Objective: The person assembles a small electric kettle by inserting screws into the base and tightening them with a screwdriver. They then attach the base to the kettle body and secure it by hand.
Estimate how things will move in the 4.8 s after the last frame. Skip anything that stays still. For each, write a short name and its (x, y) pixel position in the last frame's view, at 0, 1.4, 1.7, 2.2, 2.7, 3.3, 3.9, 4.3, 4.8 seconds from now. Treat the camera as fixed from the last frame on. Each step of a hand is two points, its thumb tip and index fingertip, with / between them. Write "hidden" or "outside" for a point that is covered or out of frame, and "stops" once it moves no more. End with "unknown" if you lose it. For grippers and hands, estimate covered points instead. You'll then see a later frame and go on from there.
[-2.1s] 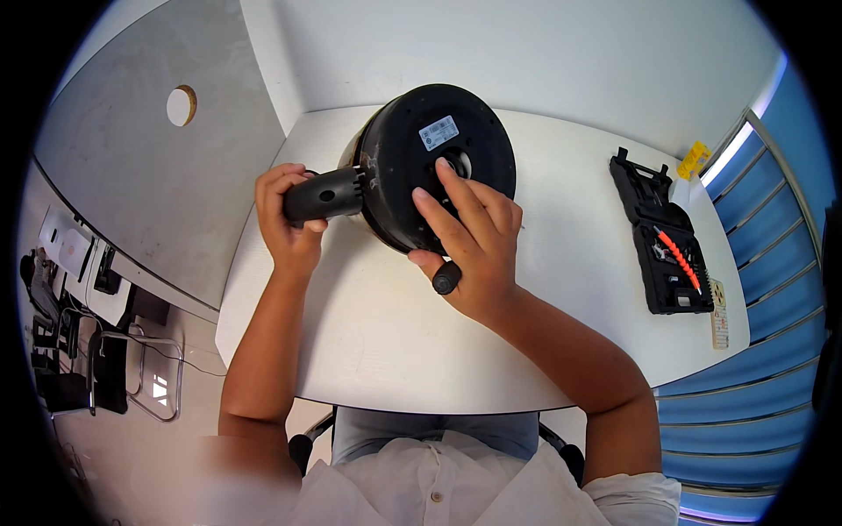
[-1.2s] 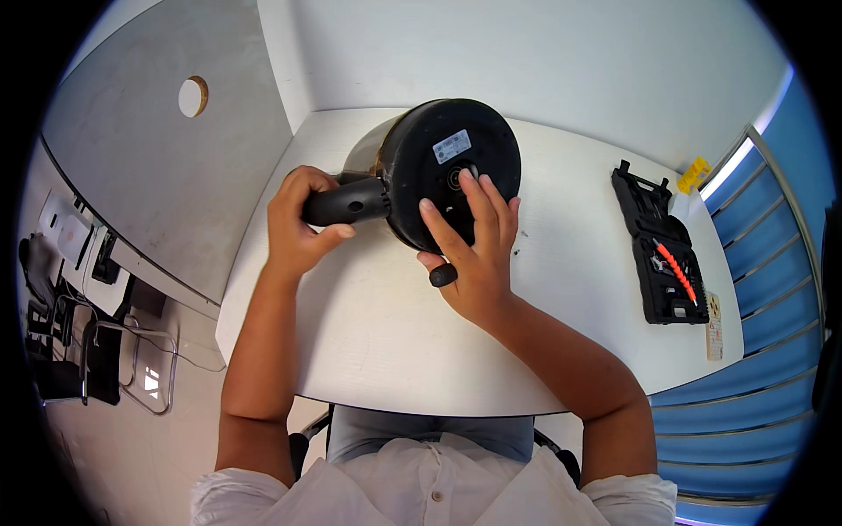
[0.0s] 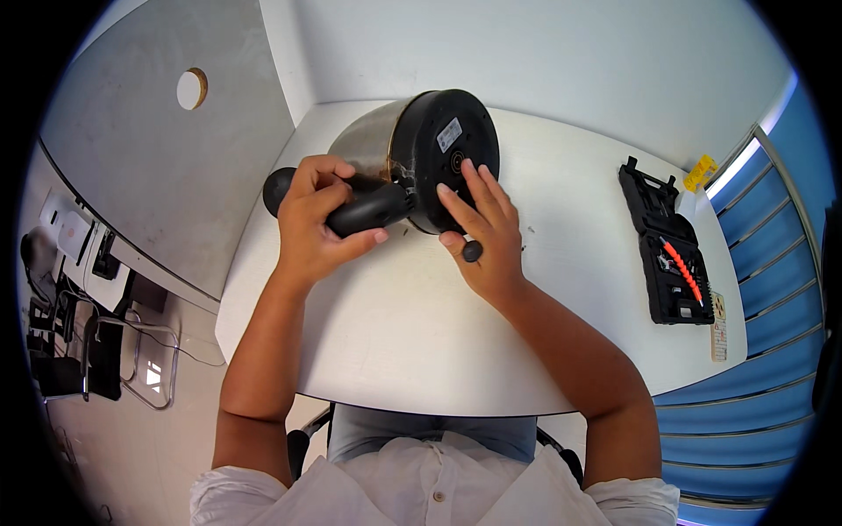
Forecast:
steel electric kettle with black base: (408, 163) (400, 169) (399, 172) (397, 172) (393, 172) (392, 191) (428, 202) (435, 186) (454, 172)
black-handled screwdriver: (472, 250) (478, 253) (476, 254) (450, 255) (455, 246) (468, 255) (523, 205) (530, 189) (560, 165)
left hand: (383, 235)/(347, 209) (387, 231)/(359, 203) (386, 218)/(356, 184) (384, 218)/(351, 185) (388, 221)/(358, 181) (352, 193)/(328, 160) (390, 131)/(374, 78) (409, 94)/(399, 56) (475, 144)/(443, 87)
right hand: (437, 234)/(438, 193) (442, 240)/(451, 200) (441, 241)/(447, 200) (431, 245)/(433, 190) (432, 241)/(437, 188) (430, 252)/(428, 203) (493, 199)/(473, 164) (497, 182)/(487, 134) (527, 156)/(521, 120)

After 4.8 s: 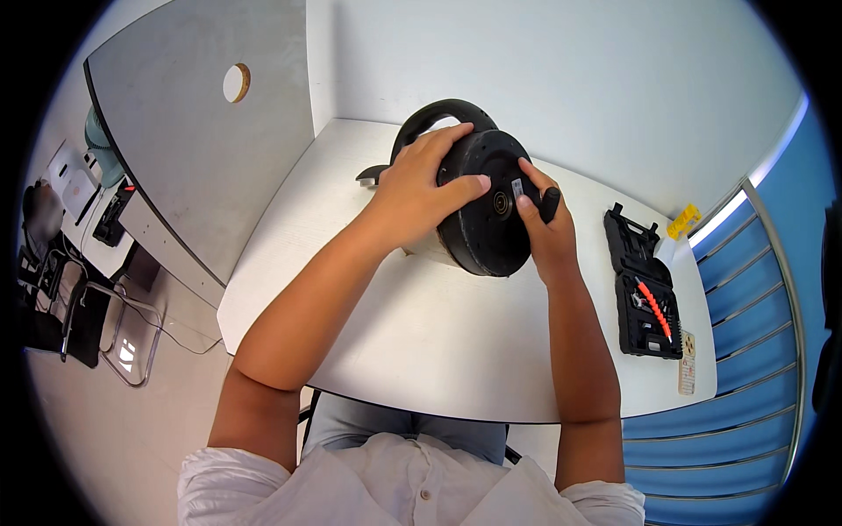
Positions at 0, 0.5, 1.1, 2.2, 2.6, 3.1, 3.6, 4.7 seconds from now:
steel electric kettle with black base: (460, 203) (467, 197) (429, 169) (434, 239) (450, 223) (431, 227) (426, 227) (434, 231)
black-handled screwdriver: (549, 206) (556, 204) (509, 131) (511, 272) (515, 272) (497, 274) (497, 271) (527, 254)
left hand: (483, 183)/(462, 130) (461, 155)/(462, 126) (382, 115)/(401, 97) (388, 253)/(386, 184) (427, 244)/(425, 179) (414, 269)/(414, 188) (407, 265)/(411, 181) (410, 263)/(419, 190)
right hand: (522, 196)/(522, 164) (531, 193)/(540, 166) (486, 122)/(489, 134) (488, 240)/(503, 209) (499, 244)/(513, 213) (481, 251)/(488, 217) (471, 256)/(479, 214) (529, 261)/(529, 258)

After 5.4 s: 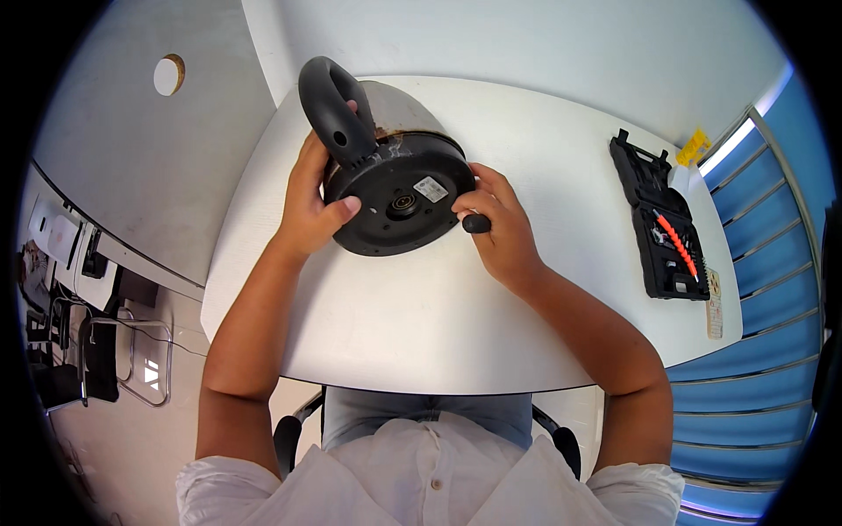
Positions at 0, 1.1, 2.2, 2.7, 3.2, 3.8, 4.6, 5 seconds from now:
steel electric kettle with black base: (392, 168) (431, 113) (384, 218) (377, 222) (398, 206) (397, 206) (384, 222) (374, 224)
black-handled screwdriver: (476, 222) (559, 21) (500, 198) (485, 199) (522, 159) (545, 150) (533, 186) (516, 197)
left hand: (362, 200)/(350, 110) (353, 1)/(382, 34) (283, 201)/(326, 159) (259, 201)/(306, 162) (275, 174)/(317, 147) (268, 173)/(312, 156) (267, 216)/(304, 180) (288, 220)/(300, 182)
right hand: (467, 215)/(459, 210) (536, 31)/(542, 37) (478, 173)/(489, 160) (467, 170)/(480, 164) (495, 148)/(502, 137) (503, 135)/(509, 129) (483, 161)/(494, 152) (471, 166)/(481, 159)

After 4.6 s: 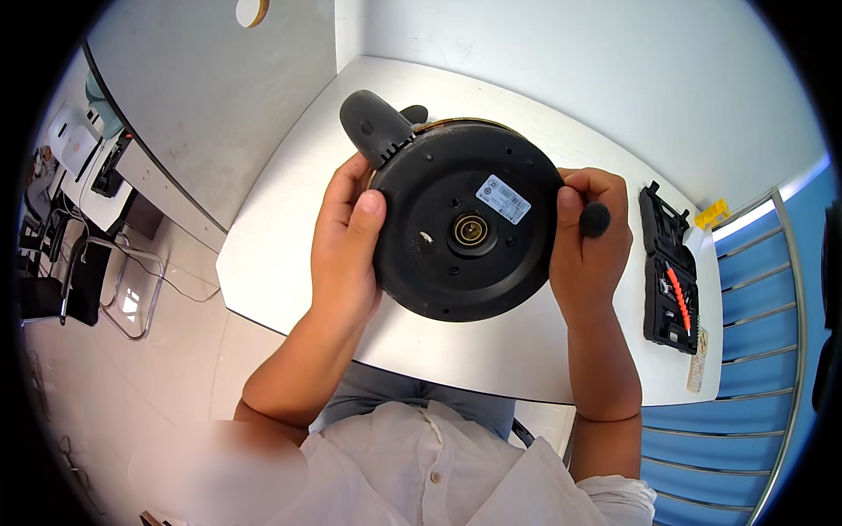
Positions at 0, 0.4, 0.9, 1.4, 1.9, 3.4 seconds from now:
steel electric kettle with black base: (463, 216) (453, 215) (445, 215) (451, 206) (456, 203) (515, 169)
black-handled screwdriver: (593, 220) (577, 224) (572, 221) (576, 205) (601, 208) (585, 178)
left hand: (360, 178)/(384, 153) (379, 188)/(381, 154) (381, 190)/(373, 154) (379, 169)/(374, 145) (382, 156)/(378, 134) (451, 74)/(505, 93)
right hand: (558, 186)/(570, 182) (547, 188)/(558, 185) (540, 191)/(551, 188) (570, 207)/(574, 204) (571, 193)/(570, 163) (574, 155)/(587, 114)

